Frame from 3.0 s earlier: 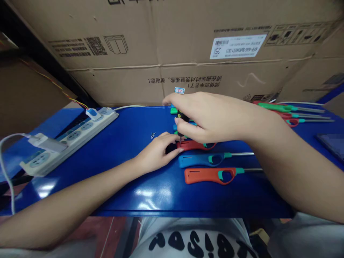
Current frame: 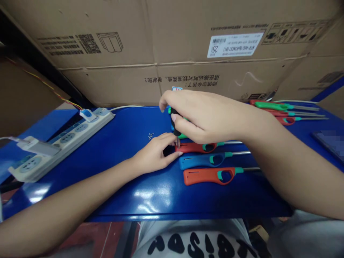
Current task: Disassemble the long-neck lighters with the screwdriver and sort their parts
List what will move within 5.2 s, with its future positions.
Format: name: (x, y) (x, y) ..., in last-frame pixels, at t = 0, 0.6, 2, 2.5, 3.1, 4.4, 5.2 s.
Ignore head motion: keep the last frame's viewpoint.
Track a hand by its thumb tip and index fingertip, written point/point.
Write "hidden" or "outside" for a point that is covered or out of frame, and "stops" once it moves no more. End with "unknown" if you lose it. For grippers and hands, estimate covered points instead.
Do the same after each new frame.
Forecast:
black and yellow screwdriver: (176, 124) (175, 120) (175, 120) (177, 120) (204, 106) (185, 112) (186, 114)
green long-neck lighter: (184, 136) (184, 136) (184, 136) (184, 136) (184, 136) (198, 137) (195, 135)
left hand: (182, 152)/(180, 148) (182, 153)/(180, 148) (181, 152)/(181, 147) (181, 152)/(179, 148) (179, 149)/(180, 148) (181, 144)/(174, 148) (149, 129)/(144, 135)
right hand: (170, 119)/(165, 115) (168, 122)/(166, 112) (166, 124)/(167, 116) (173, 124)/(168, 116) (197, 107)/(206, 107) (178, 112)/(180, 110) (178, 106)/(179, 105)

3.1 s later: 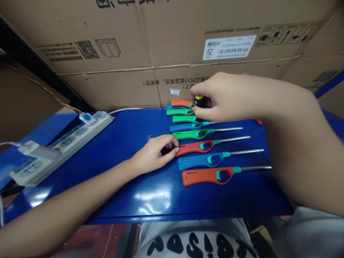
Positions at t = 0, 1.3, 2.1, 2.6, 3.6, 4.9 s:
black and yellow screwdriver: (200, 108) (181, 114) (183, 115) (182, 117) stops
left hand: (177, 150)/(178, 149) (179, 145)/(172, 149) (148, 131)/(143, 138) (147, 131)/(142, 138) (180, 152)/(184, 132) (180, 152)/(184, 134)
right hand: (193, 108)/(203, 108) (175, 114)/(177, 112) (175, 108)/(176, 107) (172, 115)/(176, 114) (174, 117)/(176, 115) (170, 115)/(172, 114)

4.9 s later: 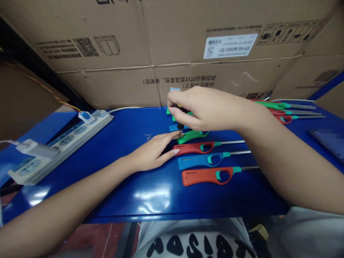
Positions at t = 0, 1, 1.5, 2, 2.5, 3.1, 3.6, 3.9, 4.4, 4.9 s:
black and yellow screwdriver: (181, 118) (180, 115) (178, 115) (182, 114) (181, 114) (181, 114) (181, 113) (207, 80) (218, 140) (222, 145)
left hand: (179, 151)/(184, 133) (181, 153)/(184, 135) (178, 144)/(182, 137) (180, 143)/(181, 140) (180, 142)/(183, 138) (180, 142)/(179, 140) (180, 142)/(180, 141) (179, 141)/(180, 142) (178, 139)/(177, 139) (183, 137)/(174, 138)
right hand: (170, 114)/(172, 113) (171, 114)/(172, 110) (172, 115)/(169, 109) (177, 116)/(175, 110) (177, 116)/(175, 111) (178, 110)/(175, 106) (172, 110)/(173, 106) (186, 91)/(196, 96) (216, 163)/(206, 144) (225, 171)/(207, 149)

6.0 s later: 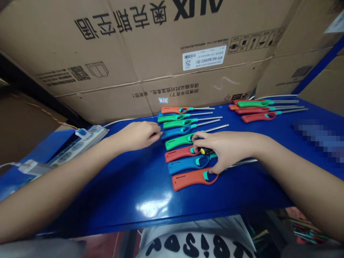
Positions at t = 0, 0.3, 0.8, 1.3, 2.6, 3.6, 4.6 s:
black and yellow screwdriver: (206, 151) (205, 150) (205, 151) (209, 142) hidden (202, 115) (198, 118)
orange long-neck lighter: (197, 178) (196, 176) (192, 166) (196, 155) hidden (261, 119) (261, 119)
blue long-neck lighter: (189, 164) (186, 161) (185, 157) (189, 149) hidden (250, 107) (250, 107)
red long-neck lighter: (183, 153) (181, 150) (182, 152) (186, 143) hidden (248, 102) (248, 102)
green long-neck lighter: (181, 141) (180, 141) (183, 142) (186, 137) hidden (247, 97) (247, 97)
blue long-neck lighter: (176, 132) (176, 132) (176, 132) (176, 132) (175, 131) (177, 137) (190, 168)
green long-neck lighter: (177, 123) (177, 123) (177, 123) (177, 123) (178, 123) (178, 126) (190, 155)
green long-neck lighter: (171, 118) (171, 118) (171, 118) (171, 118) (171, 118) (176, 120) (184, 143)
orange long-neck lighter: (174, 110) (174, 110) (174, 110) (174, 110) (174, 110) (176, 115) (177, 134)
blue long-neck lighter: (162, 114) (162, 114) (162, 114) (162, 114) (162, 114) (183, 111) (175, 125)
left hand: (160, 135)/(154, 140) (142, 140)/(137, 145) (144, 136)/(138, 143) (161, 137)/(160, 138) (171, 138)/(171, 124) (179, 133)/(175, 113) (192, 177)/(189, 138)
right hand: (213, 174)/(197, 154) (211, 170)/(200, 154) (205, 160)/(203, 152) (209, 147)/(207, 142) unknown

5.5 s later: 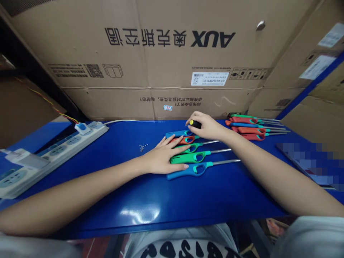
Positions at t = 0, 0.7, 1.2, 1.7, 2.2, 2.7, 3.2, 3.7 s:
black and yellow screwdriver: (195, 124) (176, 140) (175, 146) (175, 148) (177, 147) (179, 142) (175, 146) (170, 149)
blue long-neck lighter: (189, 171) (187, 172) (183, 173) (183, 173) (186, 171) (187, 171) (183, 173) (178, 176)
green long-neck lighter: (187, 148) hidden hidden (165, 152) stops
orange long-neck lighter: (183, 140) hidden hidden (167, 143) stops
left hand: (188, 168)/(190, 145) (174, 162)/(180, 156) (174, 180)/(170, 175) (176, 179)/(175, 172) (178, 179)/(175, 172) (178, 180)/(175, 173) (174, 178)/(176, 168) (175, 181)/(177, 171)
right hand: (190, 126)/(186, 126) (163, 139)/(169, 135) (162, 144)/(169, 144) (164, 145)/(168, 144) (166, 143)/(169, 142) (169, 136)/(172, 137) (156, 157)/(156, 155) (165, 154)/(162, 145)

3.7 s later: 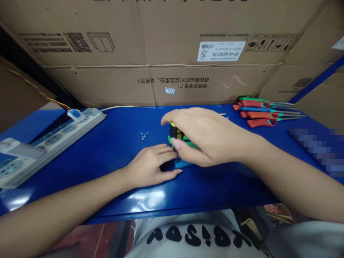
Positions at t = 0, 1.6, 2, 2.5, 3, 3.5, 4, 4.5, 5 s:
black and yellow screwdriver: (176, 136) hidden (181, 140) (179, 146) (180, 144) (179, 141) (179, 138) (180, 143) (180, 142)
blue long-neck lighter: (184, 164) (178, 163) (184, 163) (186, 156) (187, 155) (183, 160) (179, 164) (178, 164) (182, 164)

